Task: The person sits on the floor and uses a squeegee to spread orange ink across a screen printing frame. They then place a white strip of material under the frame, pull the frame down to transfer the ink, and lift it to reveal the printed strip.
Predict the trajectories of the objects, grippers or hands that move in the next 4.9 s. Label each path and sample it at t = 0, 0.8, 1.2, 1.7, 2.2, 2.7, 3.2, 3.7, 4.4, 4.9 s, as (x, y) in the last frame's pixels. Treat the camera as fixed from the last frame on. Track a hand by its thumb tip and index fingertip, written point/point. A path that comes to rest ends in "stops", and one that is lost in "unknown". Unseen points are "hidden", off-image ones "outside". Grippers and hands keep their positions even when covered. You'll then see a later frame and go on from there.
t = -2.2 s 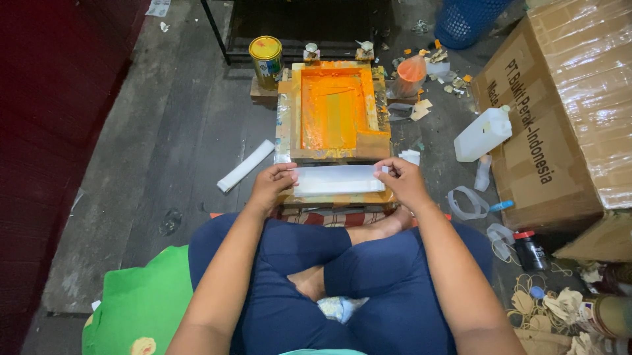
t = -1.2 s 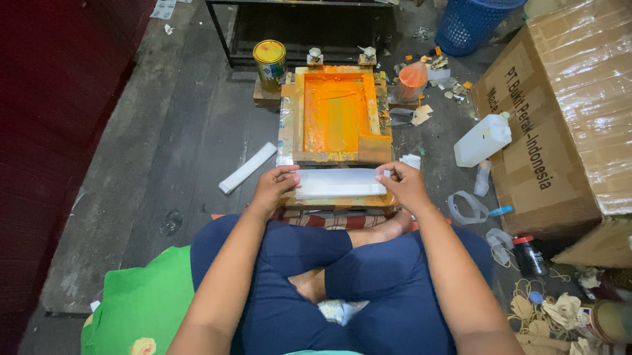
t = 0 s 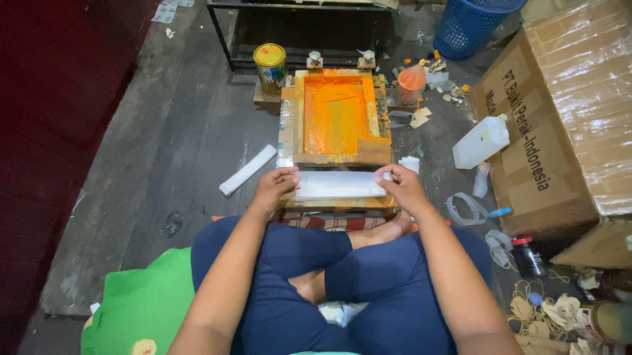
translucent white strip: (340, 179) (338, 177) (338, 175) (345, 139) (321, 157) (326, 160) (340, 150) (349, 145) (365, 151) (388, 172)
left hand: (298, 181)/(296, 169) (298, 179)/(297, 168) (305, 179)/(303, 172) (323, 141)/(321, 140) (347, 159)/(339, 146) (338, 160)/(332, 150) (328, 146)/(324, 140) (309, 143)/(307, 140) (315, 151)/(313, 147) (337, 166)/(334, 162)
right hand: (380, 182)/(378, 174) (377, 179)/(376, 174) (377, 177)/(376, 172) (384, 138)/(384, 135) (349, 153)/(349, 150) (362, 160)/(365, 154) (379, 151)/(381, 148) (388, 145)/(392, 141) (376, 148)/(375, 140) (344, 161)/(342, 161)

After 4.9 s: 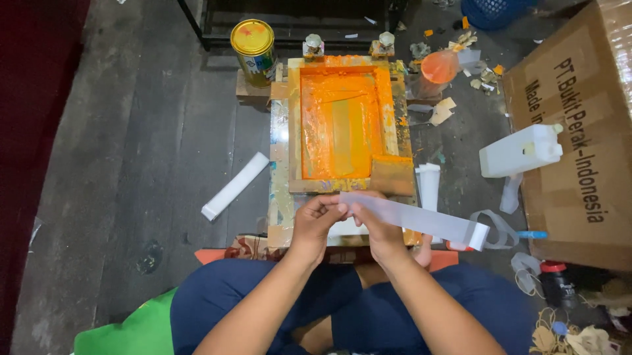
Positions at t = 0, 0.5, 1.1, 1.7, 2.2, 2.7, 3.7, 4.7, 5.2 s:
translucent white strip: (412, 218) (402, 210) (356, 186) (352, 176) (351, 174) (352, 172) (350, 181) stops
left hand: (345, 207)/(341, 198) (339, 201)/(334, 193) (298, 180)/(295, 173) (294, 178)/(289, 172) (294, 178)/(288, 172) (294, 178)/(288, 171) (290, 178)/(286, 175) (299, 181)/(295, 162) (297, 179)/(288, 167)
right hand: (355, 203)/(352, 197) (363, 199)/(363, 191) (383, 188)/(385, 180) (402, 181)/(403, 174) (410, 179)/(407, 177) (407, 179)/(409, 175) (428, 196)/(410, 178) (401, 180)/(405, 173) (398, 182)/(404, 168)

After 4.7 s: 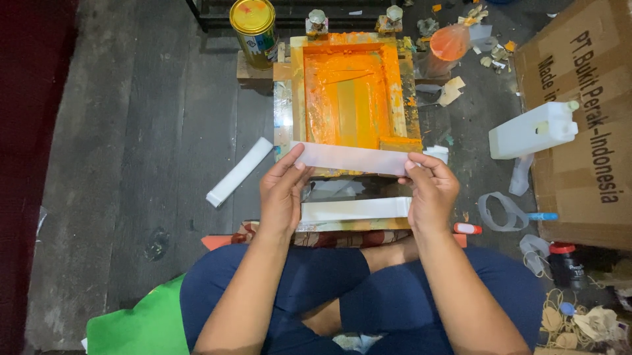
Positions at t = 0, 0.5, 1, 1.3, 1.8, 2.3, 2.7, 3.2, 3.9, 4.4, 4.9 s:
translucent white strip: (354, 160) (355, 161) (337, 162) (334, 165) (314, 187) (324, 186) (327, 188) (357, 182) (376, 177) (370, 169) (365, 167)
left hand: (305, 166)/(300, 146) (302, 164)/(292, 152) (285, 159)/(269, 157) (303, 166)/(300, 144) (357, 189)/(364, 169) (355, 187)/(367, 175) (352, 182)/(365, 173) (342, 176)/(357, 168) (334, 172)/(337, 173) (323, 169)/(327, 166) (324, 170)/(328, 168)
right hand: (409, 163)/(413, 156) (406, 165)/(412, 151) (396, 171)/(398, 164) (394, 173)/(396, 165) (370, 187)/(370, 179) (368, 191)/(375, 186) (384, 185)/(393, 181) (418, 178)/(426, 174) (443, 177)/(449, 171) (445, 169)/(447, 157) (418, 162)/(427, 150)

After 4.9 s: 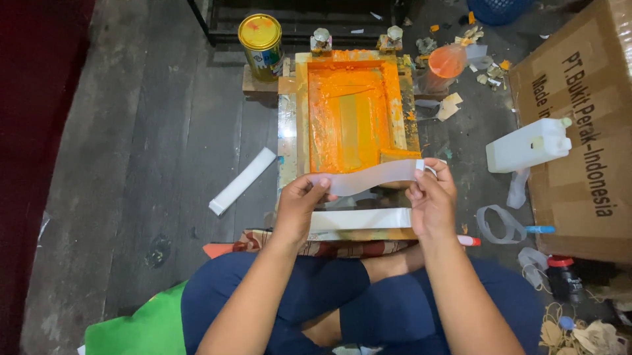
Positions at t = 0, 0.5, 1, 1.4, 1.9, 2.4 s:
translucent white strip: (366, 177) (376, 168) (382, 173) (407, 193) (423, 209) (412, 202)
left hand: (327, 180)/(331, 178) (316, 175)/(320, 160) (320, 178)/(323, 168) (342, 190)/(343, 186) (359, 201)/(358, 198) (349, 192)/(348, 188)
right hand: (417, 174)/(426, 162) (432, 167)/(439, 166) (414, 177)/(402, 162) (379, 191)/(374, 177) (366, 198)/(360, 189) (375, 191)/(372, 182)

